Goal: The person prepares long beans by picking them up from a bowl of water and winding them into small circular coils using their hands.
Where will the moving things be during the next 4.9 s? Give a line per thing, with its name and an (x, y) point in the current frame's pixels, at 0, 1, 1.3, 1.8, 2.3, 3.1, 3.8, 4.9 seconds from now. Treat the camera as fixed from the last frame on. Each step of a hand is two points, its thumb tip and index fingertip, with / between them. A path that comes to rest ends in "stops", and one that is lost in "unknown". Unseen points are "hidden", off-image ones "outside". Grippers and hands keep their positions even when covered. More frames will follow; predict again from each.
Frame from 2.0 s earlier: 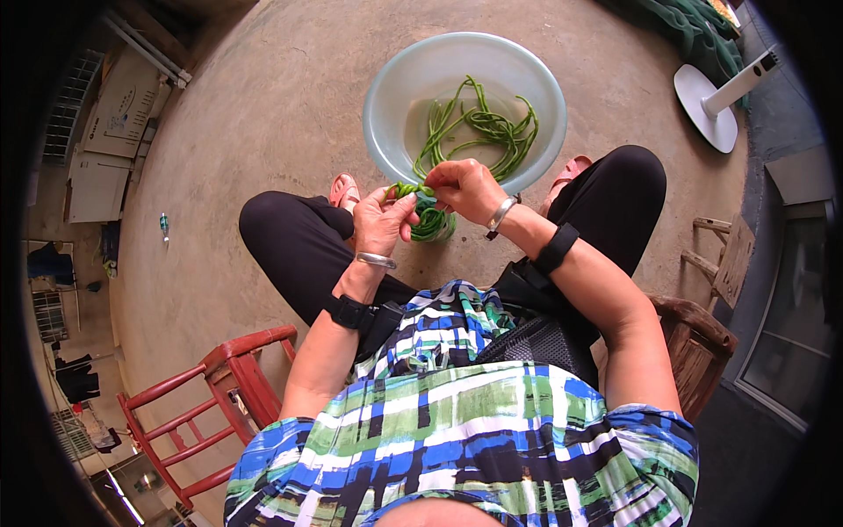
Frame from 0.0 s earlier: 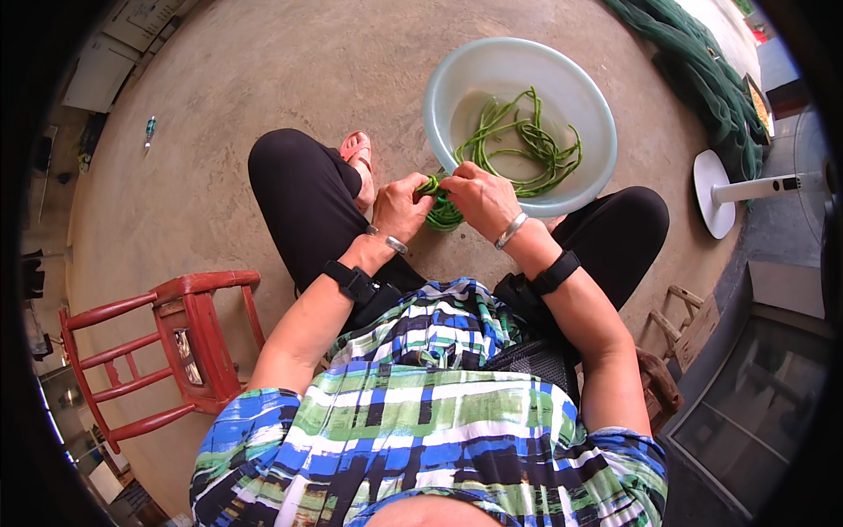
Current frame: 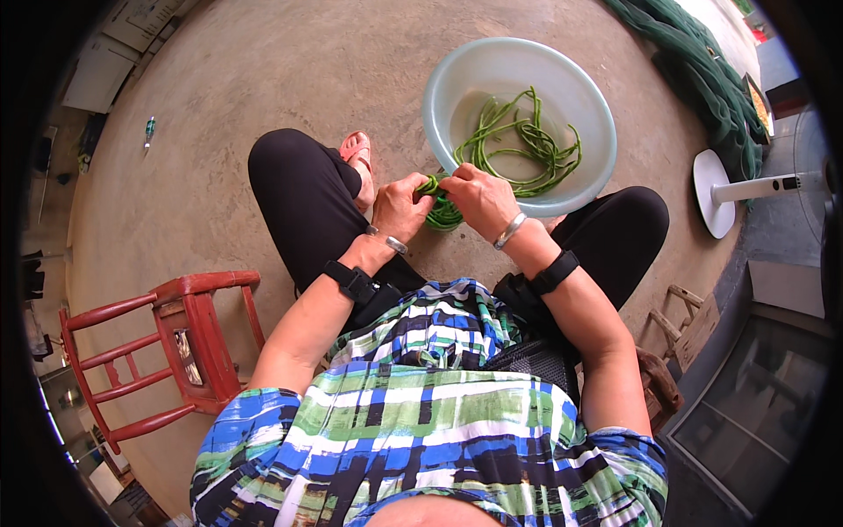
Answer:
long green bean strand: (429, 187) (423, 183) (426, 181) (431, 183) (436, 184) (438, 176) (426, 169) (418, 156)
left hand: (428, 195)/(427, 183) (427, 188)/(418, 184) (430, 186)/(421, 181) (433, 190)/(427, 180) (438, 191)/(434, 181) (439, 183)/(436, 183) (430, 176)/(430, 177) (411, 170)/(409, 161)

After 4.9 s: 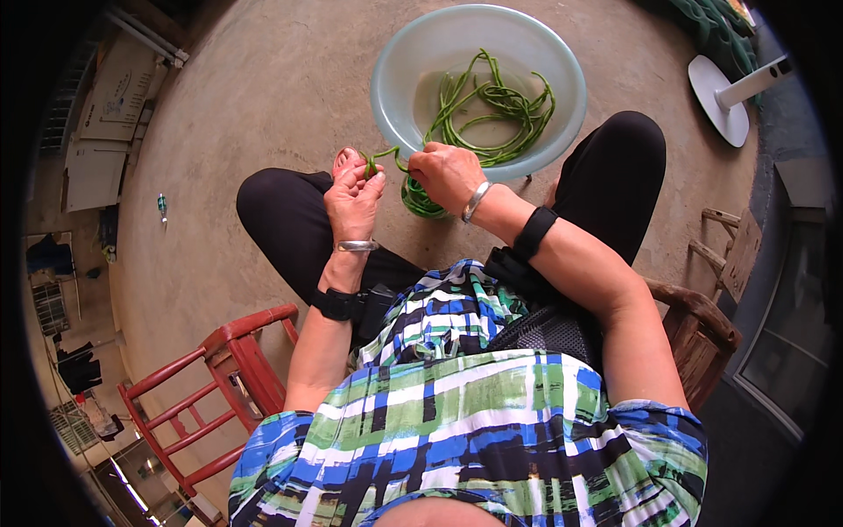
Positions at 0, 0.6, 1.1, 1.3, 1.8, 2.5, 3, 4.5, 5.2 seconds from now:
long green bean strand: (383, 157) (385, 167) (382, 171) (383, 177) (390, 173) (397, 174) (401, 179) (413, 175) (407, 176)
left hand: (380, 172)/(377, 165) (383, 187)/(382, 172) (384, 186)/(386, 173) (385, 182)/(388, 175) (399, 182)/(400, 174) (404, 183)/(404, 176) (410, 187)/(408, 182) (404, 188)/(405, 177) (398, 179)/(396, 171)
right hand: (419, 171)/(419, 173) (417, 176)/(413, 158) (414, 170)/(414, 156) (410, 181)/(410, 169) (420, 182)/(417, 176) (423, 176)/(422, 175) (424, 176)/(418, 168) (417, 183)/(410, 168) (429, 182)/(424, 175)

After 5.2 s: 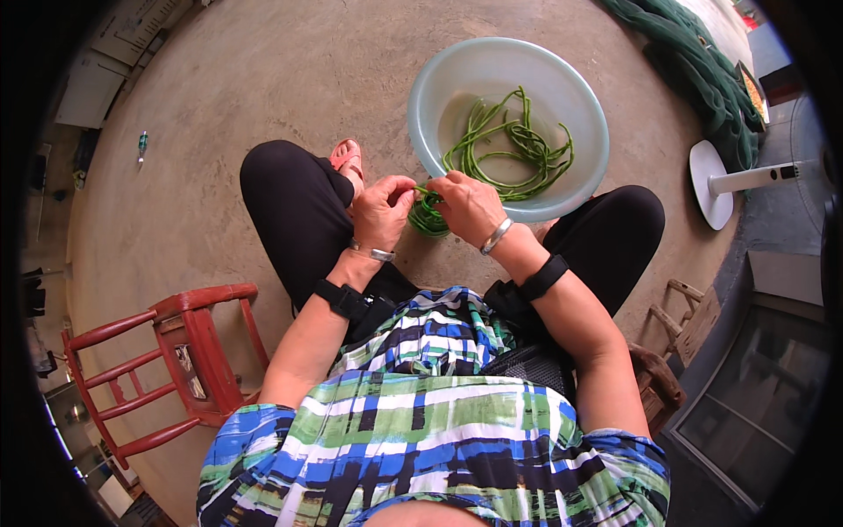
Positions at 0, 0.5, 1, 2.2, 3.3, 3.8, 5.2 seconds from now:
long green bean strand: (421, 190) (426, 192) (426, 194) (441, 197) hidden hidden hidden
left hand: (412, 190)/(412, 182) (417, 191)/(416, 186) (419, 192)/(420, 185) (432, 198)/(433, 193) (430, 223)/(414, 218) (434, 222)/(417, 218) (446, 225)/(433, 221)
right hand: (441, 201)/(438, 193) (437, 196)/(438, 189) (440, 199)/(435, 197) (451, 195)/(449, 190) (463, 186)/(464, 185) (488, 175)/(487, 174) (478, 196)/(473, 192)

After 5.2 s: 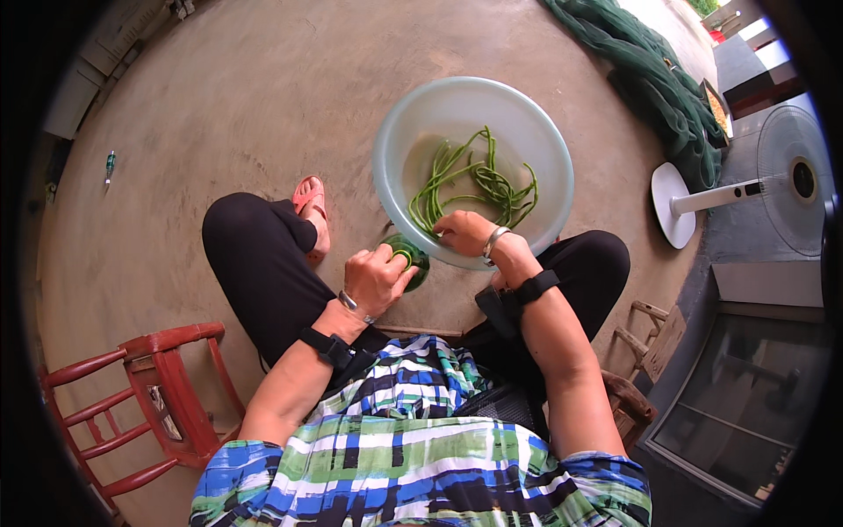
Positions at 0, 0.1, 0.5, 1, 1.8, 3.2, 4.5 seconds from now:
bunch of long green beans: (432, 200) (434, 200) (464, 181) (488, 173) (479, 204) (499, 191) (449, 213)
left hand: (411, 272)/(398, 269) (411, 273)/(395, 272) (418, 266)/(405, 265) (421, 275)/(407, 263) (472, 224)/(474, 223) (462, 231)/(459, 229) (441, 221)/(451, 239)
right hand: (442, 238)/(436, 233) (441, 237)/(437, 234) (474, 196)/(474, 191) (496, 176)/(486, 174) (493, 182)/(482, 177) (564, 147)/(564, 141) (458, 216)/(447, 209)

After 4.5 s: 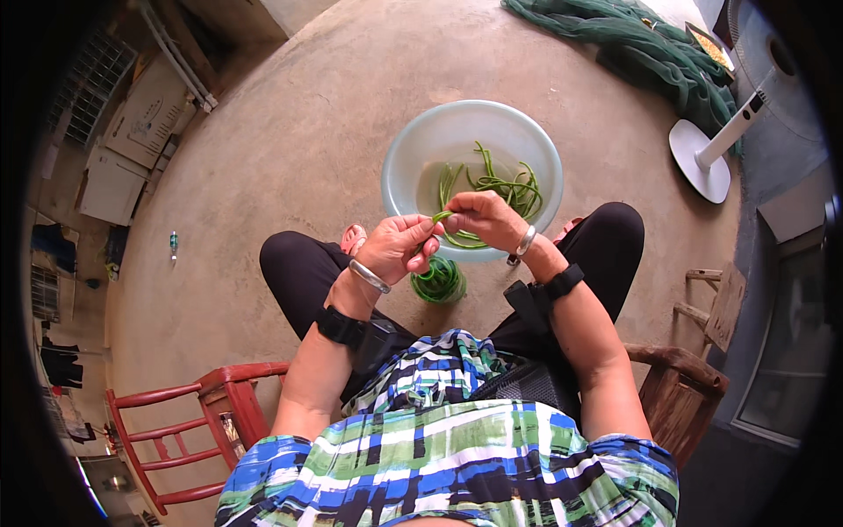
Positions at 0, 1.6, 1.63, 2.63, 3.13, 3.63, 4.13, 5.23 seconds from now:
bunch of long green beans: (443, 216) (418, 239) (422, 240) (423, 231) (417, 226) (417, 224) (419, 220) (413, 227)
left hand: (429, 221)/(442, 235) (424, 243)/(429, 245) (428, 246)/(432, 250) (428, 246)/(429, 242) (405, 229)/(409, 235) (420, 228)/(421, 235) (422, 227)/(426, 225) (421, 235)/(422, 236)
right hand: (449, 216)/(441, 214) (442, 248)/(440, 239) (444, 244)/(442, 235) (441, 247)/(438, 238) (437, 233)/(434, 221) (429, 250)/(434, 244) (443, 245)/(436, 244) (441, 216)/(436, 223)

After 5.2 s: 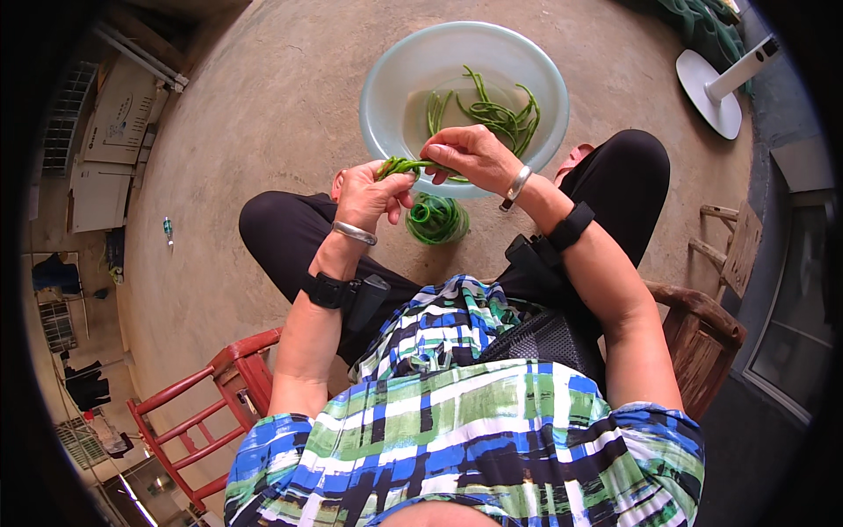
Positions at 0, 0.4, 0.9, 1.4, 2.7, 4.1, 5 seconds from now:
bunch of long green beans: (400, 166) (408, 173) (403, 157) (403, 160) (379, 166) (359, 157) (394, 180)
left hand: (410, 173)/(413, 174) (403, 176)/(409, 181) (401, 158)/(406, 163) (421, 170)/(419, 150) (391, 170)/(386, 156) (357, 160)/(362, 150) (398, 182)/(397, 177)
right hand: (431, 150)/(426, 158) (433, 153)/(426, 152) (421, 168)/(415, 163) (421, 169)/(420, 177) (421, 179)/(424, 188) (417, 199)/(416, 205) (414, 209)/(417, 203)

